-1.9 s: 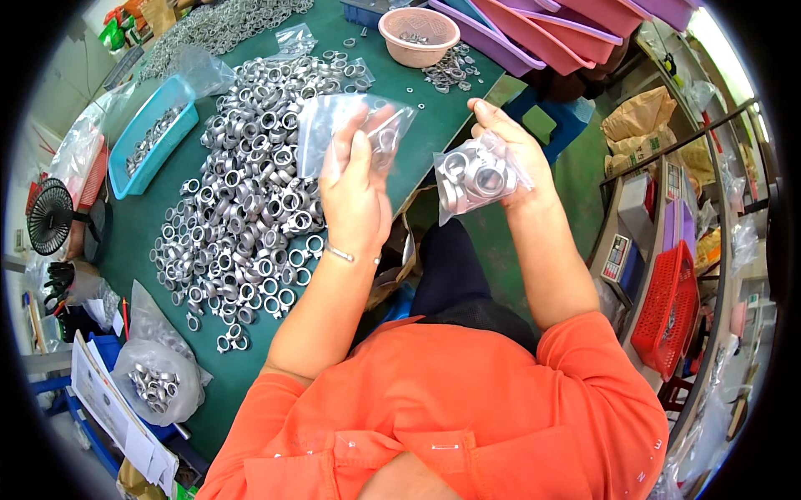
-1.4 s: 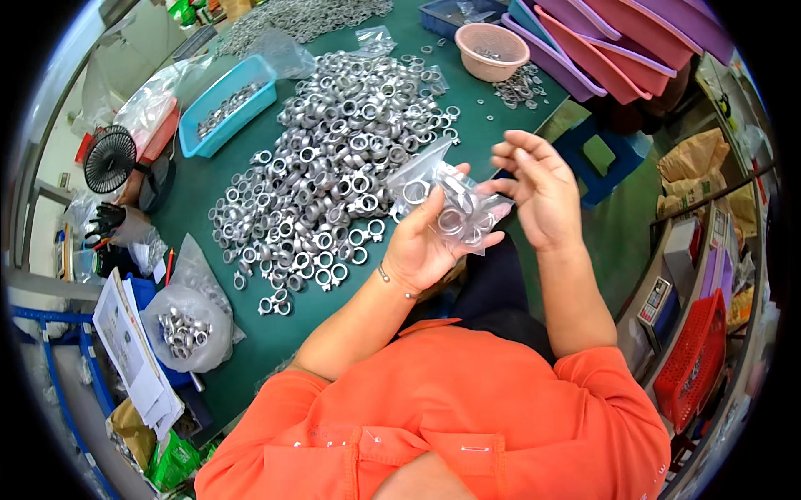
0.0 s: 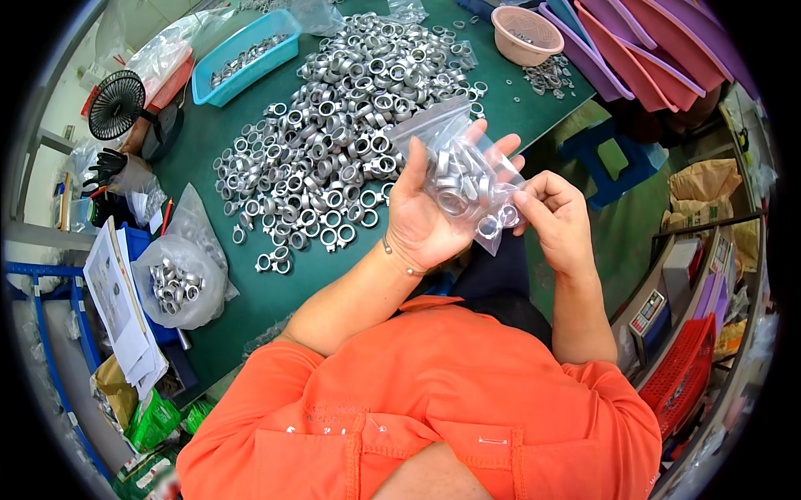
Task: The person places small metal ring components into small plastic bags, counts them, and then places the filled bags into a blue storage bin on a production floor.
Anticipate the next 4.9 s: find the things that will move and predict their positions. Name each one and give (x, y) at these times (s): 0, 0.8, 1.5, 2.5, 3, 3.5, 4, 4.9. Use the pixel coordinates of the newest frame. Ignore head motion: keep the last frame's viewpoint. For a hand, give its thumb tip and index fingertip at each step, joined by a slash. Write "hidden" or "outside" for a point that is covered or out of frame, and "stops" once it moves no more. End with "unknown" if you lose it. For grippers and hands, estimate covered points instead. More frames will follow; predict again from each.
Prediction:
clear zip bag full of metal rings: (453, 172) (439, 174) (444, 179) (452, 186) (509, 194) (680, 279) outside hidden
clear zip bag with a few rings: (482, 200) (450, 180) (452, 189) (464, 190) (503, 185) (684, 273) outside hidden
left hand: (409, 134)/(484, 123) (365, 155)/(464, 127) (362, 158)/(456, 130) (407, 144)/(442, 125) (456, 164)/(484, 150) (505, 183)/(513, 173) (570, 222)/(577, 212) (543, 208)/(549, 200)
right hand: (517, 192)/(522, 199) (466, 217)/(491, 184) (468, 218)/(493, 181) (496, 198)/(486, 177) (511, 214)/(513, 180) (677, 290)/(685, 279) unknown

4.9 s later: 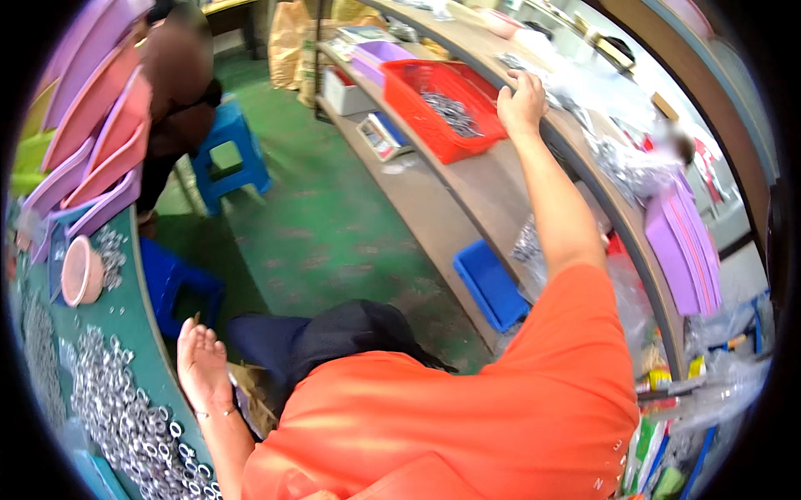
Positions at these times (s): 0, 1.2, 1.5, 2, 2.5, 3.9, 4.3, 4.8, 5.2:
zip bag with many small metal parts: hidden (68, 366) (58, 357) (71, 356) (69, 388) (112, 421) (122, 456) (167, 464) (181, 470)
nearly empty clear zip bag: hidden hidden hidden (61, 365) (61, 365) (85, 324) (148, 347) (146, 359) (146, 359)
left hand: (191, 333)/(191, 317) (161, 352)/(155, 347) (162, 351)/(155, 344) (161, 354)/(154, 348) (142, 354)/(137, 359) (140, 362)/(146, 357) (143, 418)/(146, 411) (175, 451)/(185, 449) (183, 456)/(201, 466)
right hand: (510, 89)/(515, 75) (76, 339)/(74, 320) (62, 323)/(64, 319) (77, 327)/(75, 313) (88, 323)/(81, 316) (97, 319)/(88, 302) (160, 334)/(147, 317) (182, 443)/(184, 441) (195, 464)/(203, 465)

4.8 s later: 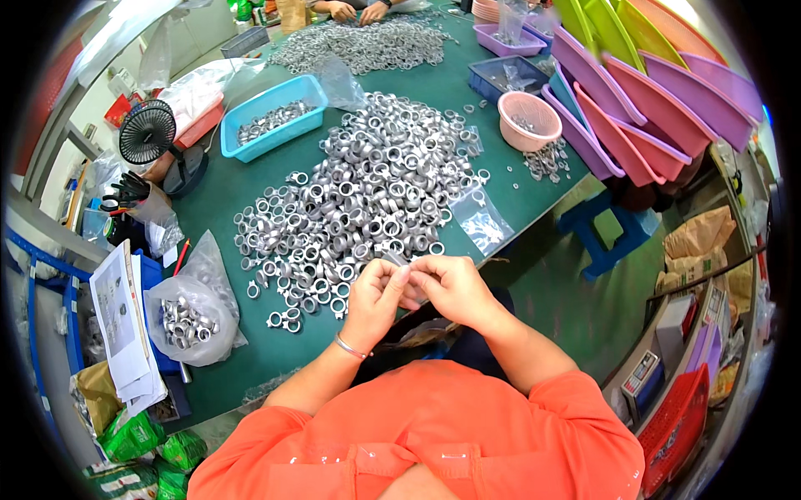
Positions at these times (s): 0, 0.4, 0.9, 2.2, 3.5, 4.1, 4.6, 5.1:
zip bag with many small metal parts: (398, 267) (391, 282) (382, 282) (413, 259) (411, 244) (419, 242) (411, 242) (428, 254)
small metal ring: hidden hidden hidden hidden (422, 144) (400, 58) hidden hidden
left hand: (403, 269)/(404, 278) (397, 276)/(383, 293) (381, 284)/(372, 301) (410, 256)/(413, 270) (412, 244)/(415, 256) (418, 244)/(421, 256) (401, 238)/(409, 254) (366, 252)/(382, 244)
right hand: (414, 277)/(411, 275) (392, 293)/(390, 300) (381, 299)/(374, 308) (475, 114)/(477, 108) (433, 134)/(418, 130) (408, 49)/(402, 57) (409, 214)/(413, 206) (453, 232)/(447, 231)

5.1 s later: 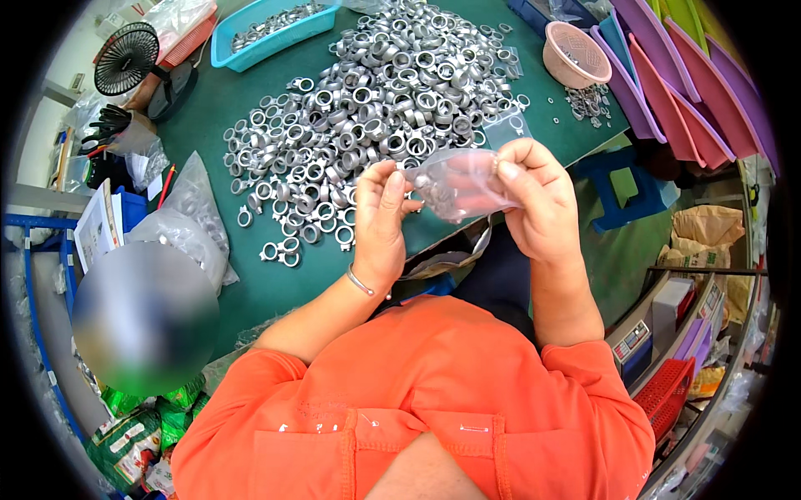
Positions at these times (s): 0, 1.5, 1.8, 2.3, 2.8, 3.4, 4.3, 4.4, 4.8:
zip bag with many small metal parts: (461, 184) (389, 201) stops
nearly empty clear zip bag: (507, 130) (472, 201) (459, 244) (463, 291) (460, 286) (455, 287) (437, 258) (433, 248) (426, 248)
left hand: (384, 175)/(402, 166) (403, 233)/(420, 254) (472, 251)/(478, 271) (482, 270)/(466, 304) (473, 260)/(468, 297) (478, 267)/(467, 305) (449, 236)/(471, 212) (427, 227)/(456, 203) (408, 236)/(429, 203)
right hand: (503, 163)/(494, 161) (507, 195)/(499, 183) (485, 261)/(479, 260) (479, 283)/(469, 288) (476, 278)/(470, 286) (480, 282)/(475, 288) (469, 269)/(481, 269) (509, 197)/(504, 190) (479, 198)/(464, 202)

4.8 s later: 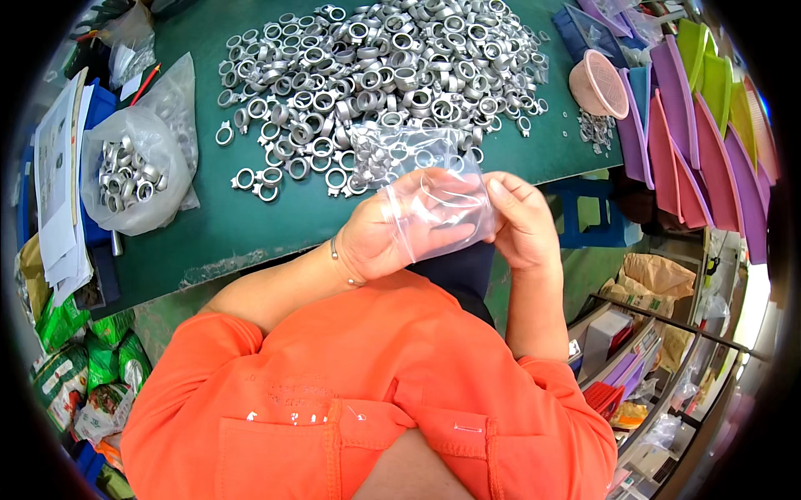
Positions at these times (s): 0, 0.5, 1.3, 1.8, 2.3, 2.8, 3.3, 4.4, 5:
zip bag with many small metal parts: (403, 152) (403, 152) (403, 152) (403, 152) (403, 152) (403, 152) (405, 153) (354, 146) (403, 140)
nearly empty clear zip bag: (438, 212) (450, 182) (457, 169) (532, 108) outside (522, 9) stops
left hand: (422, 194)/(450, 167) (411, 162)/(434, 148) (410, 154)/(430, 139) (395, 144)/(416, 159) (359, 146)/(371, 130) (337, 123)/(355, 121) (351, 136)/(364, 120) (336, 108)/(362, 104) (317, 192)/(315, 190)
right hand: (495, 179)/(475, 178) (507, 176)/(511, 173) (518, 162)/(526, 164) (583, 95)/(583, 90) (543, 21)/(546, 17) (557, 51)/(553, 48) (431, 162)/(437, 159) (376, 132)/(377, 124) (436, 132)/(441, 127)

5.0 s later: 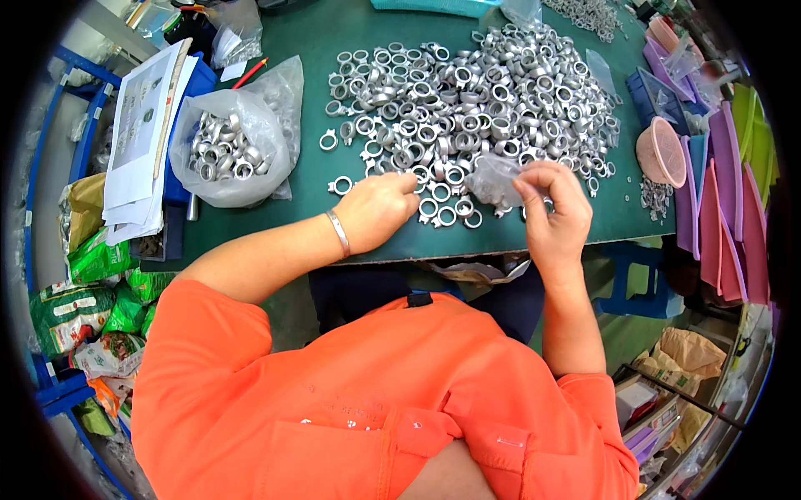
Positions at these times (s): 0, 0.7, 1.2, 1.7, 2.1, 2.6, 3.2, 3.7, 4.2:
zip bag with many small metal parts: (497, 182) (504, 189) (490, 183) (640, 321) outside hidden hidden hidden hidden
nearly empty clear zip bag: (601, 71) (601, 71) (601, 71) (601, 71) (601, 71) (601, 71) (601, 71) (597, 71) (627, 60)
left hand: (406, 211)/(404, 209) (488, 193)/(495, 182) (480, 170)/(499, 168) (542, 160)/(556, 134) (610, 247)/(624, 235) (590, 269)/(608, 262) (551, 251)/(573, 222) (554, 253)/(571, 239) (558, 252)/(573, 239)
right hand: (523, 181)/(529, 177) (515, 197)/(520, 192) (510, 191)/(520, 174) (666, 318)/(659, 317) outside outside (670, 218)/(675, 211) (601, 91)/(617, 99) (639, 82)/(641, 83)

